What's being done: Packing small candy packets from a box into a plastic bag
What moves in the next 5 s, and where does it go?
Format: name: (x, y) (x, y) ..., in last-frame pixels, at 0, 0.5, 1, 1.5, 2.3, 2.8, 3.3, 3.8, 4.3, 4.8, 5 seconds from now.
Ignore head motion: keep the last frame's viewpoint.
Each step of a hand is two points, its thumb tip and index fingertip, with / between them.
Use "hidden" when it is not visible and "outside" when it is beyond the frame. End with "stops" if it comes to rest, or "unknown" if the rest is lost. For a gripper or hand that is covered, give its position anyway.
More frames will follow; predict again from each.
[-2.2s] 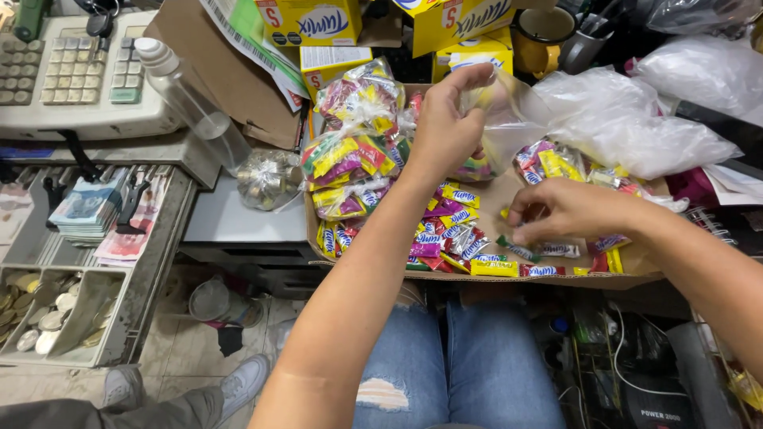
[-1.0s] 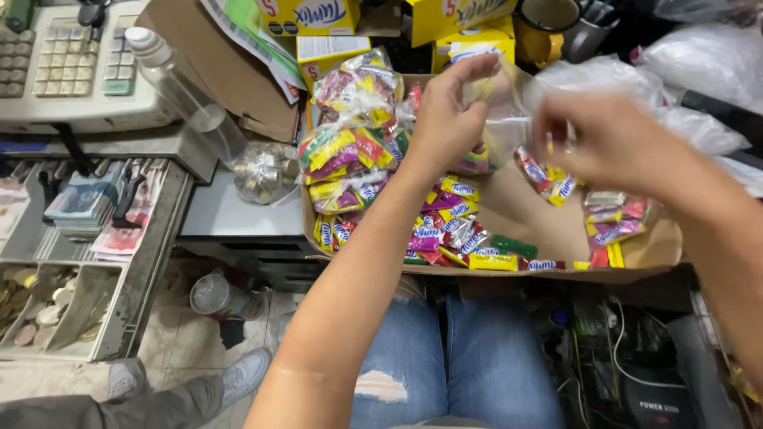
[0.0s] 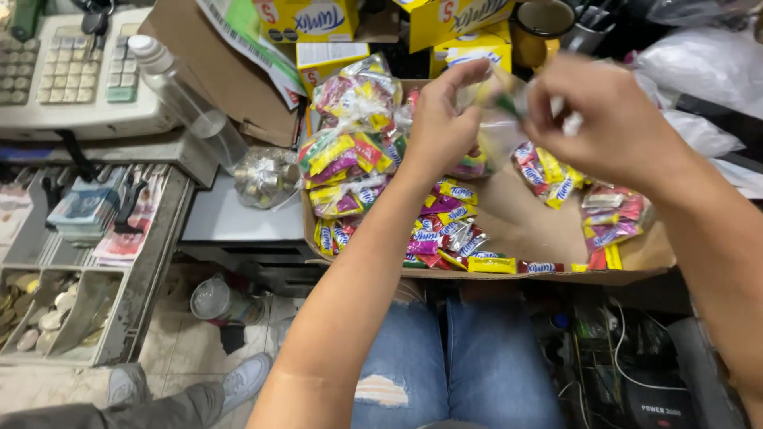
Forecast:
clear plastic bag of candy: (486, 137) (501, 107) (510, 149) (489, 94) (541, 63) (540, 111) (545, 160) (545, 161) (531, 137) (555, 109) (537, 105)
left hand: (469, 112)/(489, 62) (479, 80)/(485, 41) (468, 99)/(496, 88) (453, 51)/(534, 107) (524, 121)/(537, 130) (503, 149)/(517, 136) (513, 130)/(541, 118) (512, 131)/(521, 125) (515, 126)/(511, 129) (522, 112)/(517, 113) (509, 93)/(500, 112)
right hand: (530, 121)/(546, 125) (535, 92)/(533, 81) (523, 96)/(518, 87) (489, 112)/(486, 94) (638, 105)/(622, 126) (539, 162)/(530, 155) (525, 122)/(520, 118) (525, 139)/(547, 118) (521, 131)/(522, 118) (553, 60)/(549, 65) (515, 81)/(528, 63)

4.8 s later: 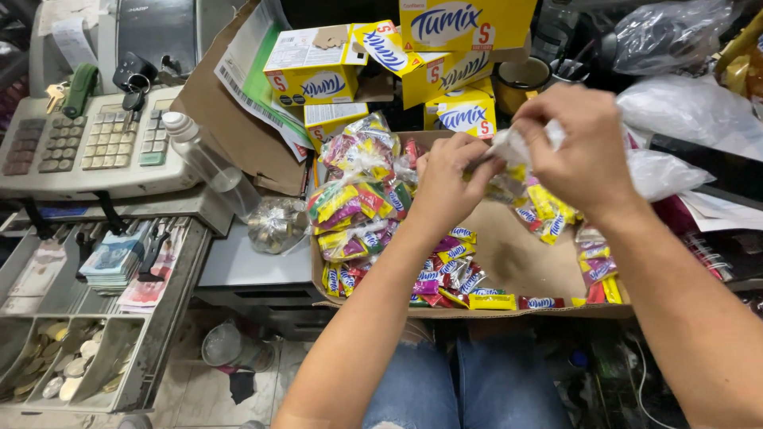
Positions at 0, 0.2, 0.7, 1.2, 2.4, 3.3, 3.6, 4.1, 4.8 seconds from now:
clear plastic bag of candy: (507, 173) (491, 171) (407, 147) (454, 160) (438, 142) (438, 142) hidden hidden hidden
small clear plastic bag: hidden hidden hidden hidden (546, 157) (518, 133) (477, 143) (487, 169) (504, 175)
bundle of empty white plastic bags: (644, 169) (644, 169) (644, 169) (644, 169) (629, 164) (585, 156) (559, 163) (596, 195) (612, 195)
left hand: (500, 164)/(496, 164) (485, 150)/(481, 165) (383, 107)/(367, 98) (453, 126)/(435, 121) (549, 148)/(540, 127) (504, 95)/(511, 96) (466, 75)/(463, 74) (482, 176)/(477, 161) (453, 166)/(430, 160)
right hand: (518, 122)/(516, 126) (487, 141)/(498, 125) (418, 149)/(417, 138) (470, 144)/(453, 131) (547, 133)/(545, 134) (537, 176)/(542, 177) (552, 165)/(538, 156) (523, 131)/(518, 116) (574, 132)/(587, 96)

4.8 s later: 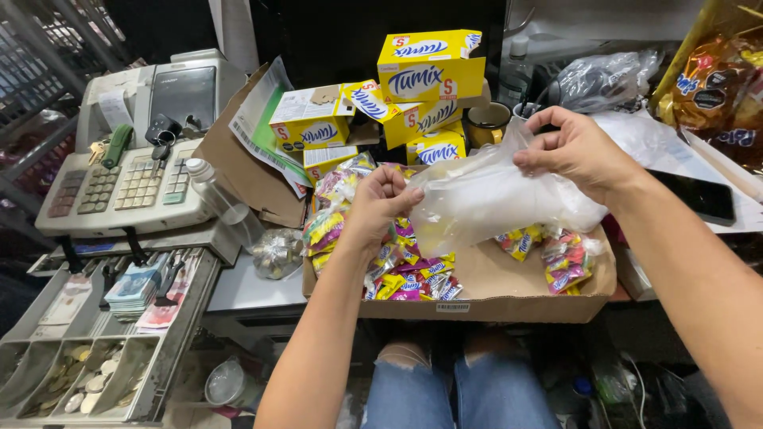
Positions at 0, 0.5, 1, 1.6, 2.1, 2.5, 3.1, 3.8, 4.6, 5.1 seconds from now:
small clear plastic bag: (465, 197) (442, 185) (442, 209) (467, 158) (473, 159) (432, 149) (400, 193) (420, 201) (415, 214) (418, 206)
bundle of empty white plastic bags: (525, 200) (500, 211) (552, 196) (521, 197) (528, 197) (497, 198) (485, 180) stops
left hand: (422, 191)/(403, 187) (421, 175)/(400, 193) (443, 188)/(436, 196) (442, 213)/(445, 212) (439, 204)/(435, 201) (412, 164)/(394, 183) (372, 159)/(377, 156) (393, 190)/(411, 188) (419, 204)/(413, 161) (413, 195)/(401, 158)
right hand: (518, 160)/(527, 131) (468, 191)/(475, 138) (454, 217)/(449, 168) (509, 139)/(533, 99) (527, 131)/(564, 97) (459, 149)/(471, 141) (395, 260)/(396, 248) (472, 225)/(463, 217) (436, 202)/(427, 195) (484, 265)/(470, 247)

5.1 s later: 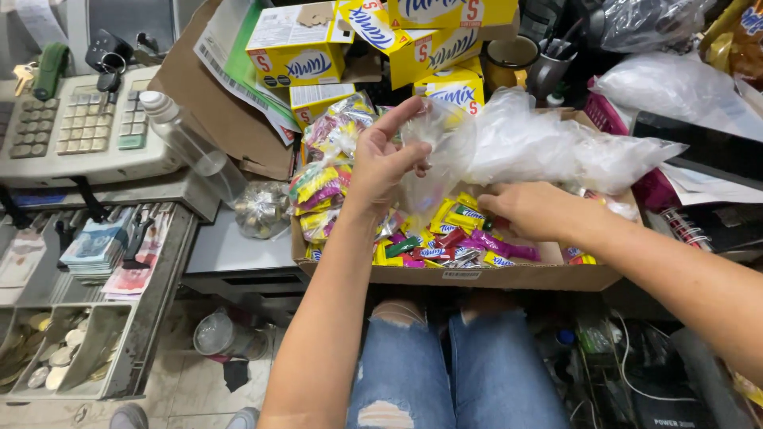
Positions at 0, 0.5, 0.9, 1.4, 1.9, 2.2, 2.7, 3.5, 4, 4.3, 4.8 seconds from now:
small clear plastic bag: (435, 161) (446, 169) (435, 173) (432, 171) (443, 174) (438, 162) (432, 166) (430, 155) (431, 169) (392, 131) (369, 138)
dark red candy packet: (498, 223) (495, 175) hidden hidden hidden hidden hidden hidden hidden hidden hidden
yellow and green candy packet: (470, 204) (470, 204) (470, 204) (470, 204) (449, 149) hidden hidden hidden hidden hidden hidden
yellow and green candy packet: (466, 216) (466, 216) (466, 216) (466, 216) (466, 216) (466, 216) (466, 216) (481, 219) (435, 118) hidden hidden
left hand: (431, 147)/(417, 99) (448, 167)/(444, 115) (446, 161)/(440, 108) (448, 165)/(442, 113) (450, 164)/(441, 107) (436, 151)/(428, 100) (436, 156)/(430, 106) (426, 147)/(413, 97) (426, 148)/(421, 101) (378, 118)/(350, 68) (351, 116)/(318, 76)
right hand: (501, 229)/(485, 208) (495, 187)/(483, 179) (461, 177)/(469, 176) (501, 252)/(488, 240) (448, 116)/(439, 87) (489, 210)/(489, 205) (496, 217)/(492, 220) (484, 232)/(477, 213) (442, 135)/(447, 120) (453, 226)/(447, 221) (407, 240)/(399, 225)

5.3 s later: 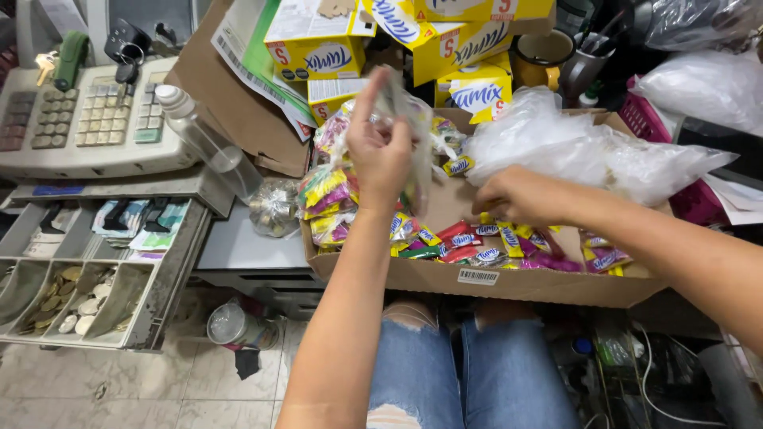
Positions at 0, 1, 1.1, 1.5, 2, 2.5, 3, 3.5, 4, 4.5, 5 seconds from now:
small clear plastic bag: (408, 137) (441, 153) (443, 157) (448, 171) (448, 163) (453, 168) (448, 158) (448, 162) (444, 159) (444, 158) (440, 165)
red candy packet: hidden hidden hidden (558, 250) (535, 243) (484, 135) hidden hidden hidden hidden hidden
yellow candy packet: hidden hidden hidden (491, 239) (491, 239) (491, 239) (489, 236) (501, 194) hidden hidden hidden
yellow candy packet: hidden hidden hidden (500, 220) (500, 220) (500, 220) (500, 220) (500, 220) (500, 220) (500, 234) (455, 133)
left hand: (403, 125)/(383, 72) (440, 139)/(428, 85) (440, 139)/(430, 87) (456, 151)/(454, 96) (451, 151)/(451, 96) (454, 154)/(454, 100) (439, 142)/(436, 90) stops
right hand: (492, 215)/(475, 215) (521, 255)/(513, 238) (519, 240)/(516, 238) (464, 131)/(455, 120) (551, 262)/(531, 233) (473, 138)/(481, 125) (488, 262)/(487, 232) (515, 187)/(504, 187) (502, 232)/(493, 225) (525, 234)/(506, 235) (453, 143)/(456, 136)

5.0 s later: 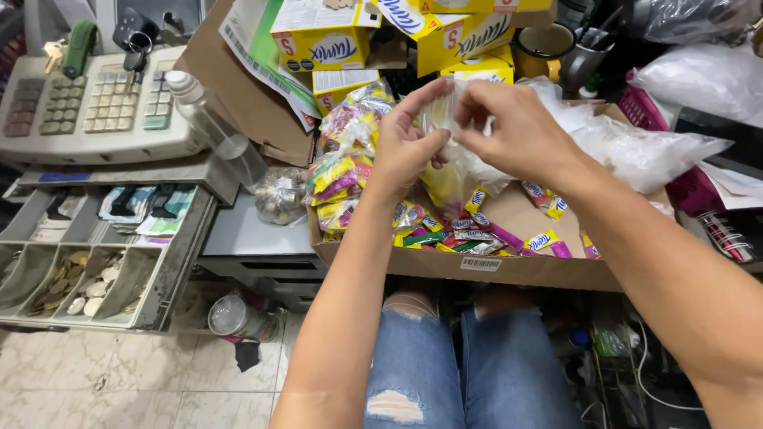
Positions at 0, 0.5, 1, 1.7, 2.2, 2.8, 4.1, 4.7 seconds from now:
small clear plastic bag: (446, 155) (449, 150) (450, 149) (452, 148) (446, 153) (446, 146) (438, 140) (438, 135)
left hand: (446, 135)/(445, 82) (442, 133)/(439, 83) (445, 128)/(439, 80) (441, 133)/(440, 80) (435, 133)/(435, 80) (433, 134)/(436, 82) (425, 126)/(424, 75) (418, 123)/(411, 72)
right hand: (459, 132)/(463, 125) (497, 229)/(486, 225) (481, 114)/(470, 104) (564, 253)/(555, 245) (457, 122)/(455, 116) (508, 233)/(496, 230) (484, 156)/(469, 152) (458, 240)/(457, 225)

